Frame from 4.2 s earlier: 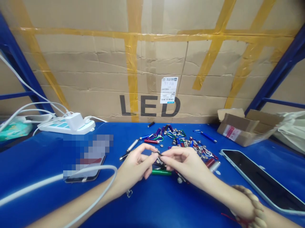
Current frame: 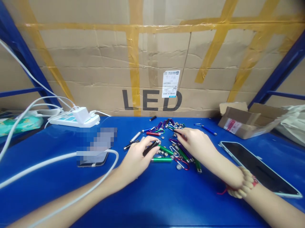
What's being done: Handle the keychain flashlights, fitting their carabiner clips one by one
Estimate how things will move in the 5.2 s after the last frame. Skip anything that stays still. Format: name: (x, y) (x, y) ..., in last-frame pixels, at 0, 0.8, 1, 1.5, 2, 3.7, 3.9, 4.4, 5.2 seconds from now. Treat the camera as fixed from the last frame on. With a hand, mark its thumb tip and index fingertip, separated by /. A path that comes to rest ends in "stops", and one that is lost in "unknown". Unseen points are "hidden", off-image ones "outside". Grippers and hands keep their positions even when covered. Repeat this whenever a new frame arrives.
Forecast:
black keychain flashlight: (150, 148) (156, 142) (155, 143) (158, 145) (160, 145) (144, 144) (142, 145) (142, 146) (140, 137)
left hand: (159, 147)/(160, 144) (155, 145)/(157, 141) (155, 143)/(157, 145) (157, 148)/(158, 148) (162, 146)/(164, 149) (153, 143)/(150, 148) (155, 148)/(150, 154) unknown
right hand: (177, 133)/(173, 131) (160, 140)/(155, 141) (161, 140)/(157, 140) (161, 139)/(157, 146) (163, 138)/(158, 145) (140, 129)/(146, 143) (139, 133)/(145, 148) (138, 134)/(153, 146) (138, 128)/(140, 132)

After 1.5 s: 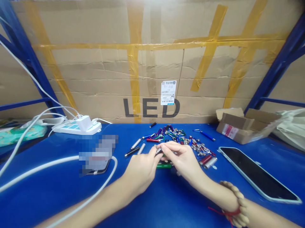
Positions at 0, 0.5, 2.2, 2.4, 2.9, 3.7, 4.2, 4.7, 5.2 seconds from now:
black keychain flashlight: (158, 151) (159, 151) (144, 151) (143, 151) (142, 152) (141, 144) (142, 142) (143, 142) (145, 134)
left hand: (157, 155)/(158, 155) (161, 153)/(164, 156) (153, 150)/(150, 154) (154, 155)/(150, 161) unknown
right hand: (160, 145)/(156, 152) (162, 145)/(158, 151) (140, 136)/(146, 150) (139, 140)/(145, 155) (139, 141)/(152, 152) (139, 136)/(140, 140) (141, 135)/(142, 137) (143, 134)/(143, 138) (150, 122)/(149, 125)

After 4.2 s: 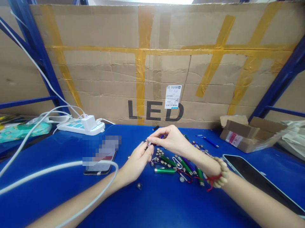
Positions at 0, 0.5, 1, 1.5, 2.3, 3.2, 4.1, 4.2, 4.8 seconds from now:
black keychain flashlight: (147, 146) (148, 146) (150, 137) (143, 149) (148, 140) (138, 143) (142, 148) (143, 148) (147, 156)
left hand: (154, 143)/(151, 153) (156, 143)/(150, 155) (155, 142)/(153, 141) (154, 149)/(147, 157) (151, 142)/(155, 139) (143, 147)/(137, 150) (143, 153)/(141, 152) (147, 152)/(143, 151) (152, 154)/(146, 158)
right hand: (147, 138)/(147, 141) (149, 138)/(148, 141) (156, 126)/(155, 128) (142, 142)/(142, 146) (150, 134)/(149, 137) (136, 136)/(137, 137) (173, 140)/(173, 143) (175, 142)/(176, 144) (186, 138)/(184, 136)

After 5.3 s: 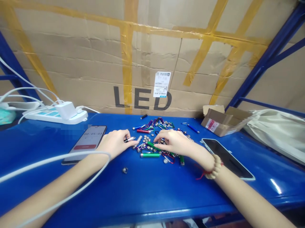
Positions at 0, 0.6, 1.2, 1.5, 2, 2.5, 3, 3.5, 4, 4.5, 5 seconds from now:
purple keychain flashlight: hidden hidden hidden hidden hidden (163, 124) (147, 147) (141, 200) (139, 159) (147, 142) (136, 132)
purple carabiner clip: hidden hidden hidden hidden hidden (158, 116) (142, 146) (139, 178) (142, 159) (145, 143) (147, 130)
green keychain flashlight: (151, 155) (151, 155) (151, 155) (151, 155) (151, 155) (151, 155) (151, 155) (166, 185) (166, 174) (166, 164) (165, 153)
left hand: (138, 140)/(127, 142) (129, 141)/(129, 138) (130, 142)/(130, 138) (131, 138)/(130, 135) (133, 137)/(132, 136) (131, 134)/(132, 133) (142, 138)/(147, 129) (139, 137)/(142, 135) (136, 135)/(138, 133) (144, 135)/(143, 135) (140, 131)/(137, 140)
right hand: (155, 145)/(155, 144) (173, 121)/(171, 118) (167, 126)/(164, 126) (165, 117)/(162, 119) (159, 126)/(154, 127) (162, 116)/(160, 117) (149, 135)/(149, 138) (148, 190)/(141, 169) (141, 157)/(141, 155) (145, 145)/(142, 140) (153, 131)/(148, 131)

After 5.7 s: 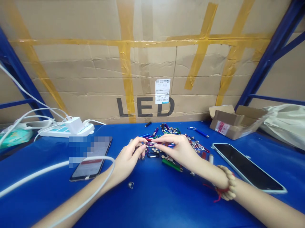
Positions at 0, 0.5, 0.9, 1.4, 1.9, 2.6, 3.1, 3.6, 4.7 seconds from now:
purple keychain flashlight: (142, 144) (139, 148) (142, 150) (145, 151) (142, 149) hidden hidden hidden (142, 152)
purple carabiner clip: (152, 144) (152, 144) (151, 152) (153, 152) (154, 142) (152, 153) (150, 153) (151, 153) (153, 141)
left hand: (145, 144)/(148, 146) (147, 145)/(149, 142) (149, 144)/(140, 157) (149, 143)/(145, 156) (150, 146)/(149, 145) (150, 146)/(148, 156) (149, 147)/(146, 161) (151, 148)/(148, 159) (151, 150)/(151, 145)
right hand: (155, 146)/(150, 143) (155, 141)/(154, 148) (153, 145)/(150, 146) (153, 156)/(148, 150) (156, 143)/(153, 147) (152, 157)/(145, 147) (152, 156)/(145, 152) (154, 153)/(149, 150) (156, 139)/(152, 142)

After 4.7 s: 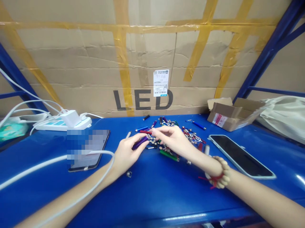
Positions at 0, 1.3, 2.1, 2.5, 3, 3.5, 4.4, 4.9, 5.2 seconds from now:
purple keychain flashlight: (140, 142) hidden (159, 148) (153, 157) stops
blue flashlight with carabiner: (198, 125) (198, 125) hidden hidden hidden (195, 121) (175, 113) (207, 111) (208, 109)
right hand: (154, 130)/(150, 133) (168, 115)/(165, 116) (173, 125)/(172, 128) (170, 127)/(167, 124) (191, 118)/(186, 114) (200, 122)/(194, 120) (173, 115)/(170, 114) (214, 88)/(202, 98) (204, 109)/(204, 109)

